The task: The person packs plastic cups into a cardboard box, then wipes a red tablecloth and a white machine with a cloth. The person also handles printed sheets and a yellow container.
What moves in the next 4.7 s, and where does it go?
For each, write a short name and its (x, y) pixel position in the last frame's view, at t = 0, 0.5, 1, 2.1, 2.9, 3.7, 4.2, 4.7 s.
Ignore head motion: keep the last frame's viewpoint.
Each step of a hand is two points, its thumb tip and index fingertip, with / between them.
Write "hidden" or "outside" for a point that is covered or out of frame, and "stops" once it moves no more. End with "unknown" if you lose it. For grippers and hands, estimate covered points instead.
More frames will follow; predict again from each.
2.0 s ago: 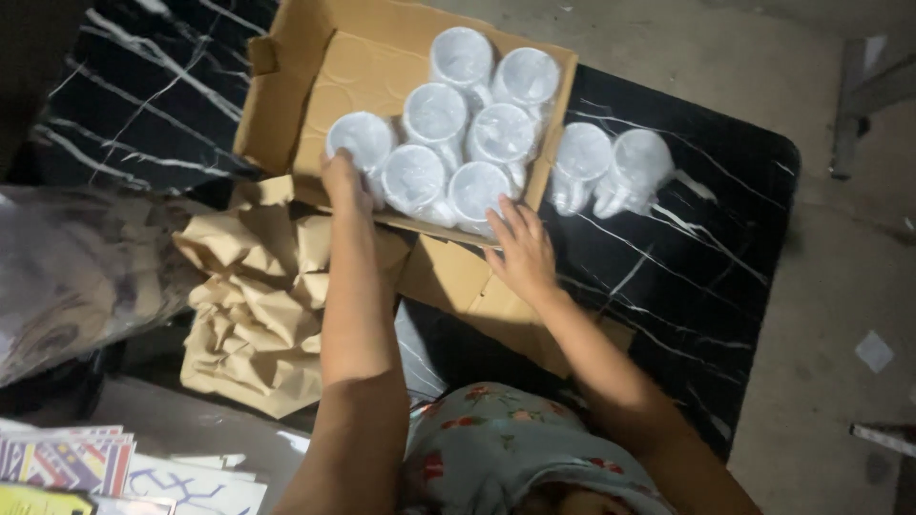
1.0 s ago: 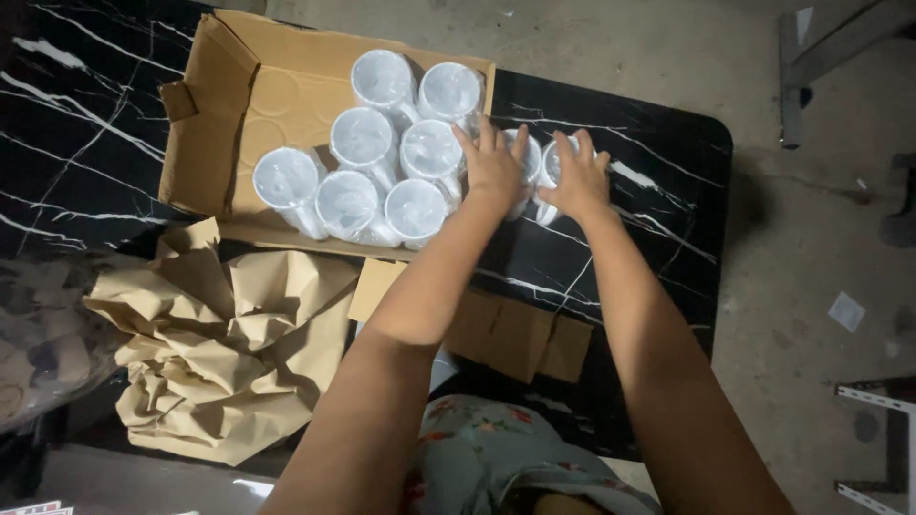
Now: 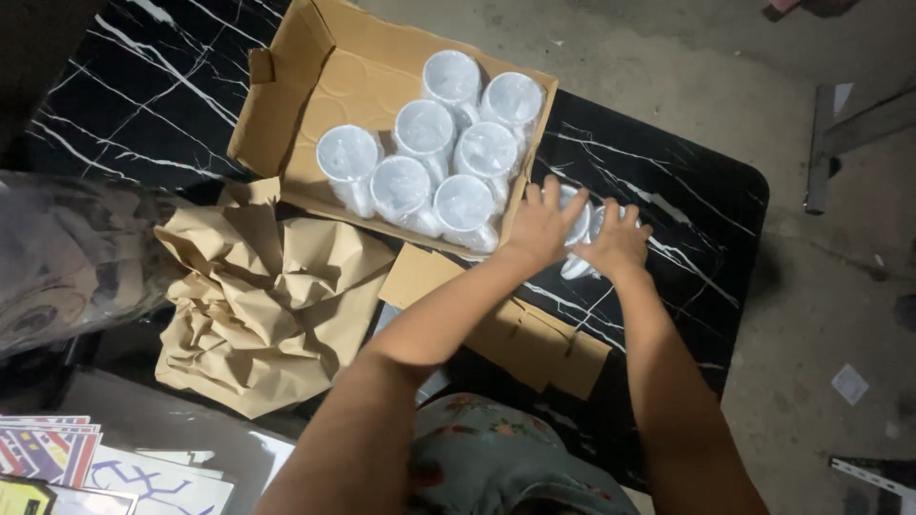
plastic-wrapped white mug: (570, 213) (377, 41) (363, 82) (383, 101) stops
plastic-wrapped white mug: (598, 232) (590, 236) (585, 231) (596, 243) (563, 234) (368, 15) (398, 32) (406, 46)
left hand: (569, 248)/(584, 188) (406, 84)/outside (390, 106)/(356, 47) (567, 242)/(575, 204) (538, 233)/(545, 192) (369, 50)/(342, 17) (382, 54)/(372, 33) (386, 63)/(376, 54)
right hand: (569, 252)/(610, 199) (575, 251)/(613, 200) (572, 251)/(609, 200) (569, 261)/(603, 206) (578, 268)/(612, 229) (502, 232)/(528, 201) (503, 233)/(528, 204) (504, 240)/(530, 208)

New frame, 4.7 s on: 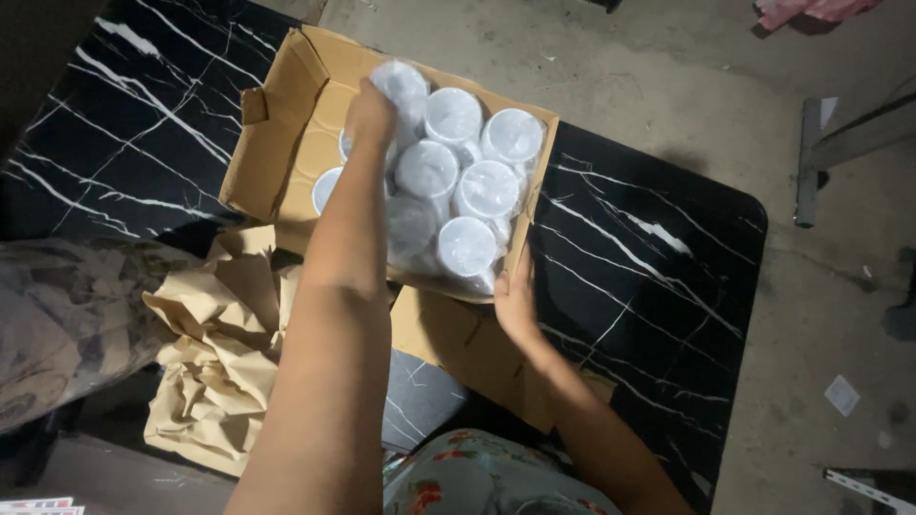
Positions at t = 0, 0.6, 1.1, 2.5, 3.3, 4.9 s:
plastic-wrapped white mug: (399, 92) (581, 197) stops
shallow cardboard box: (395, 164) (406, 167) (463, 170) (590, 267) (593, 269) hidden
left hand: (377, 95)/(366, 86) (259, 119)/(223, 108) (329, 172)/(325, 170) (438, 348)/(422, 316) (451, 304)/(436, 282) (376, 427)/(356, 406)
right hand: (502, 275)/(527, 242) (505, 270)/(521, 247) (558, 268)/(564, 253) (629, 415)/(623, 404) (697, 363)/(695, 374) unknown

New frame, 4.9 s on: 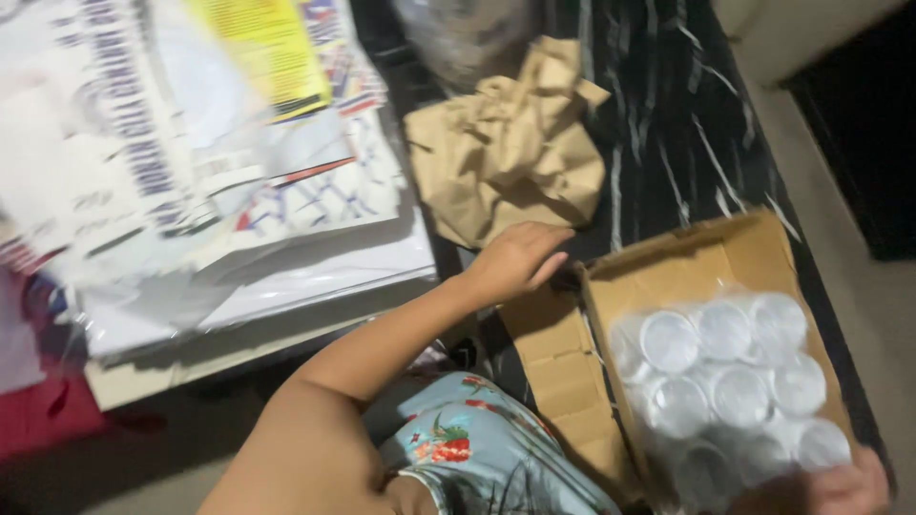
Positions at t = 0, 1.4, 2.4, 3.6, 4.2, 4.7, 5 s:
printed school-name paper strips: (129, 114) (114, 95) (281, 67) (209, 89) (213, 108) (178, 65) (152, 77)
round-logo paper cutouts: hidden (105, 108) (310, 127) (203, 91) (212, 93) (178, 91) (147, 107)
translucent scalloped sheets: (215, 86) (215, 86) (249, 93) (188, 98) (152, 98) (42, 105) outside
left hand: (561, 258)/(568, 232) (107, 142)/(98, 117) (183, 130)/(135, 87) (112, 127)/(87, 110) (137, 131)/(152, 119) (95, 146)/(53, 116) (61, 139)/(38, 112)

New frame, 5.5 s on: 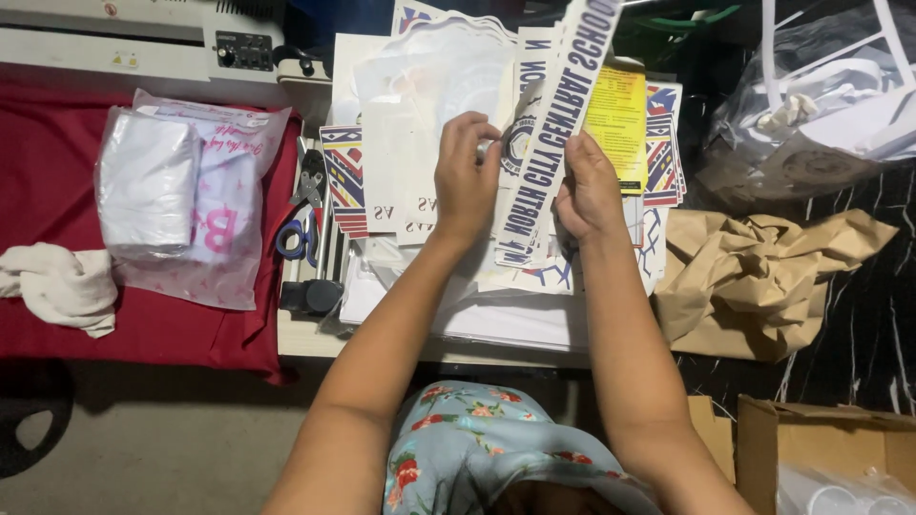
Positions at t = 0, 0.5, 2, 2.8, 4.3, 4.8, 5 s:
printed school-name paper strips: (558, 132) (550, 146) (620, 138) (639, 157) (601, 164) hidden hidden
round-logo paper cutouts: (518, 143) (510, 132) (511, 159) (450, 134) (432, 276) (175, 401) (2, 479)
left hand: (495, 143)/(495, 131) (499, 126)/(491, 133) (478, 146)/(501, 145) (419, 139)/(417, 134) (395, 282)/(394, 294) (104, 423)/(118, 415) outside
right hand: (574, 138)/(557, 132) (582, 135)/(563, 125) (628, 120)/(629, 98) (635, 145)/(651, 127) (465, 269)/(463, 264) (222, 374)/(221, 368) (49, 446)/(48, 440)

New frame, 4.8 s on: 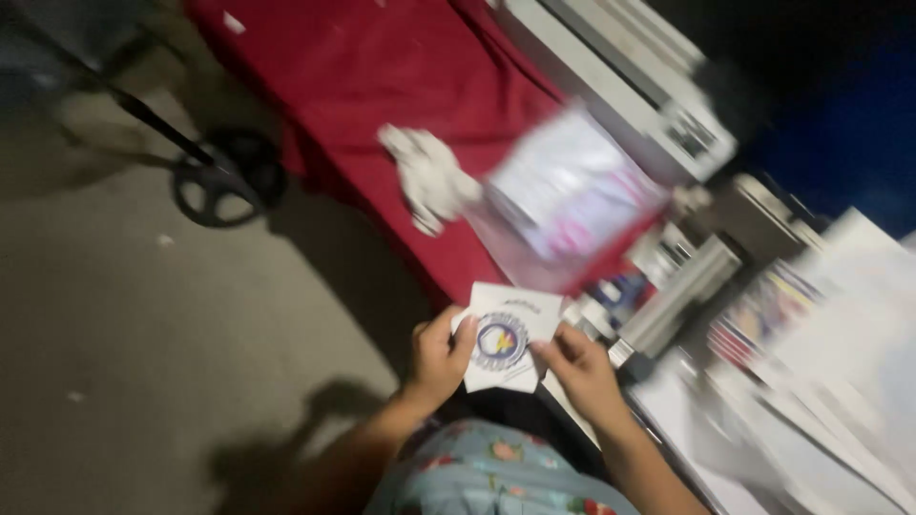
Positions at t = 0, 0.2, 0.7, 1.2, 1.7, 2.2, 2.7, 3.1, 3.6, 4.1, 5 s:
round-logo paper cutouts: (504, 338) (373, 287) (227, 211) (229, 23) outside outside outside outside (351, 45) (395, 66) (395, 79)
left hand: (473, 317)/(475, 316) (339, 276)/(343, 287) (194, 213)/(211, 221) outside outside outside outside outside outside outside outside
right hand: (539, 345)/(530, 336) (410, 292)/(402, 283) (249, 196)/(246, 195) (251, 15)/(250, 13) outside outside outside outside (381, 24)/(367, 28) (426, 33)/(406, 32) (418, 45)/(414, 49)

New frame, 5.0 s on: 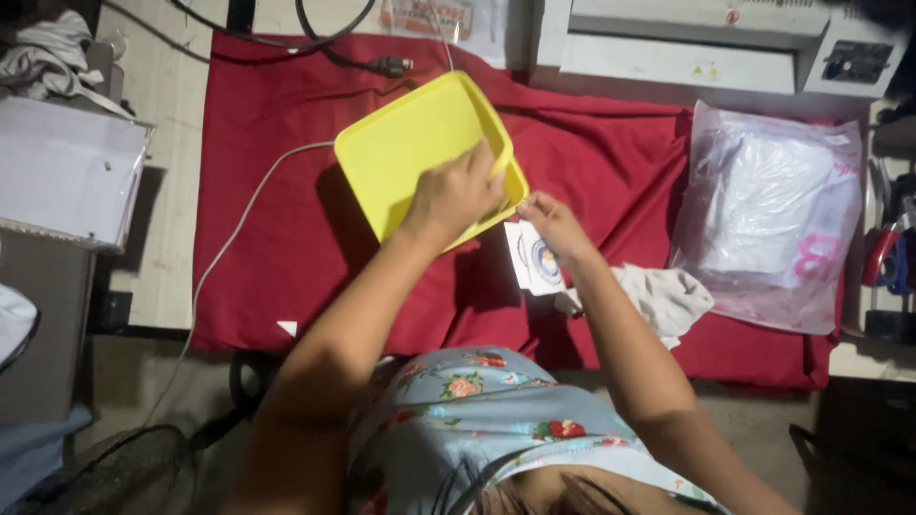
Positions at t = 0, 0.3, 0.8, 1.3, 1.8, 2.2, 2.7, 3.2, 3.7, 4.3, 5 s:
round-logo paper cutouts: (535, 259) (556, 221) hidden hidden hidden hidden hidden hidden hidden hidden hidden
square yellow container: (437, 179) (422, 187) (422, 187) (414, 167) (416, 174) (422, 177) (431, 180) (416, 178) (400, 189) (63, 158) outside
square yellow lid: (425, 154) (399, 133) (406, 149) (419, 162) (430, 169) (432, 171) (438, 176) (423, 174) (418, 179) (70, 151) outside
white paper pack in clear sleeve: (64, 172) (64, 172) (64, 172) (64, 172) (64, 172) (64, 172) (64, 172) (64, 172) (58, 151) outside outside
left hand: (497, 172)/(484, 151) (483, 127)/(462, 125) (504, 155)/(486, 137) (468, 167)/(462, 157) (348, 140)/(346, 136) (341, 131)/(348, 138) (340, 106)/(356, 131) (327, 111)/(344, 130) (96, 215)/(121, 205) outside outside
right hand: (523, 204)/(520, 211) (554, 162)/(545, 166) (501, 141)/(505, 127) (539, 142)/(534, 156) (498, 123)/(504, 135) (503, 125)/(513, 134) (466, 41)/(482, 73) (460, 61)/(464, 85) (494, 145)/(486, 159) (187, 81)/(205, 97) (248, 160)/(263, 182)

